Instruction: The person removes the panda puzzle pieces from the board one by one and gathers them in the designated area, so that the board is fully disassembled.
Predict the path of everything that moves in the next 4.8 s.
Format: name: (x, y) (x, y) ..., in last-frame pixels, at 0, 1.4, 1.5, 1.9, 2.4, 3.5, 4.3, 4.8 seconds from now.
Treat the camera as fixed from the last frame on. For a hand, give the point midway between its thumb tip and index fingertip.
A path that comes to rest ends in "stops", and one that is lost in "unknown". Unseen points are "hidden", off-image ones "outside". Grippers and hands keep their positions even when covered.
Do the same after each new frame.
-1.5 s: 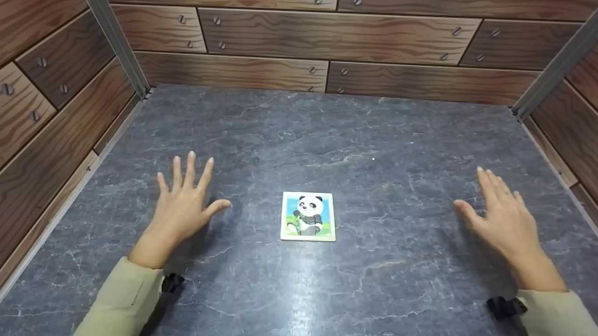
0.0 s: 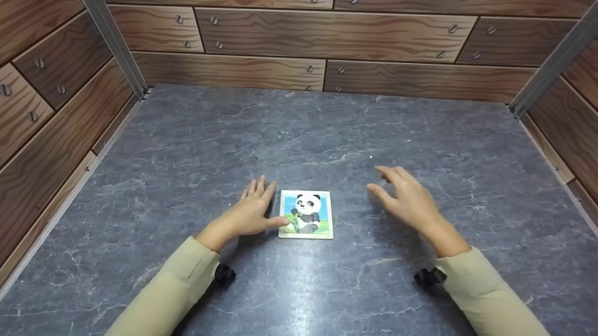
right hand: (379, 181) (313, 192) (311, 193) (308, 196) (307, 198) stops

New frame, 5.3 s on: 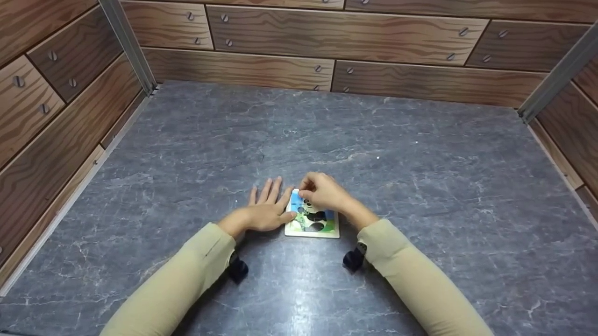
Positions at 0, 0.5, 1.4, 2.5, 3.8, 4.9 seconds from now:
blue sky corner puzzle piece: (296, 199) (298, 198) (316, 188) (358, 185) stops
right hand: (309, 196) (310, 196) (330, 187) (370, 184) (375, 183) (349, 194)

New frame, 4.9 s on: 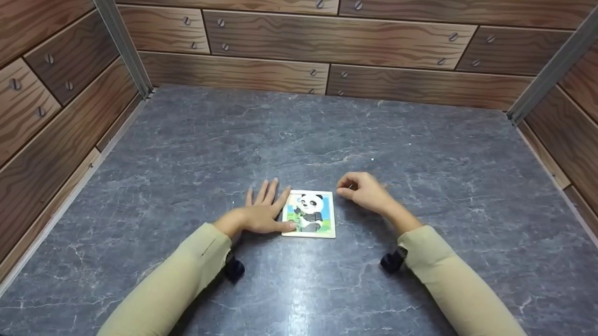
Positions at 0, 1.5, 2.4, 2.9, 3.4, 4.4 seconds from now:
right hand: (344, 195) (317, 202) stops

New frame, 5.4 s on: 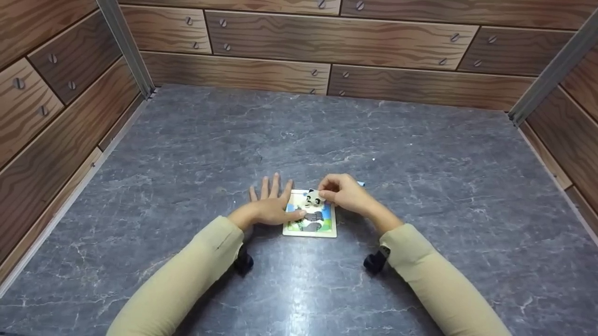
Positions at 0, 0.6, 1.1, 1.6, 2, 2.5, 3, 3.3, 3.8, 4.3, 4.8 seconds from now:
panda face puzzle piece: (314, 198) (318, 199) (336, 195) (369, 190) (383, 189) (390, 189) stops
left hand: (306, 198) (302, 203) (298, 210) (300, 212) unknown
right hand: (327, 198) (332, 200) (349, 196) (380, 192) (395, 190) (401, 190) (401, 188) (397, 187) (378, 188) (359, 192) (343, 197)

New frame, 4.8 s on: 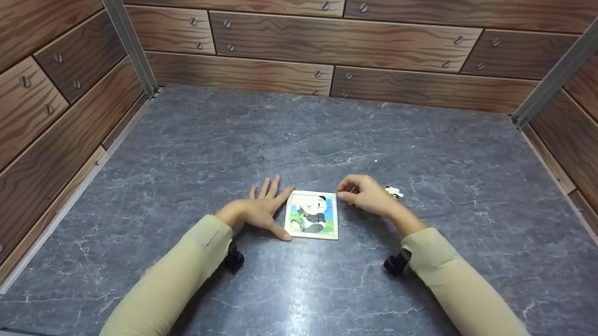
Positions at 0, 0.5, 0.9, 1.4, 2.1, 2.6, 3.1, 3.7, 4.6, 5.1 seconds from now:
panda ear corner puzzle piece: (326, 203) (326, 203) (325, 201) (325, 201) (325, 199) (326, 201) (332, 196) (354, 195) (400, 197) (426, 199)
right hand: (345, 198) (336, 203) (333, 206) (334, 207) (334, 203) (335, 201) (342, 195) (365, 194) (409, 196) (434, 198)

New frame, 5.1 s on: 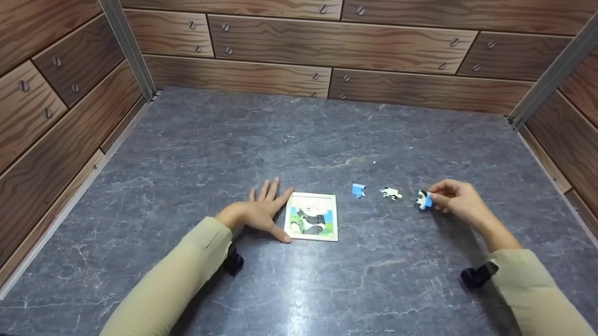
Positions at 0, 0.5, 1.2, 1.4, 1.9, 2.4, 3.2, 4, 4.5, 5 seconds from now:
right hand: (433, 198) (438, 198) (437, 198) (429, 198) (410, 200) (393, 202) (355, 204) (325, 207) (315, 208) (312, 212)

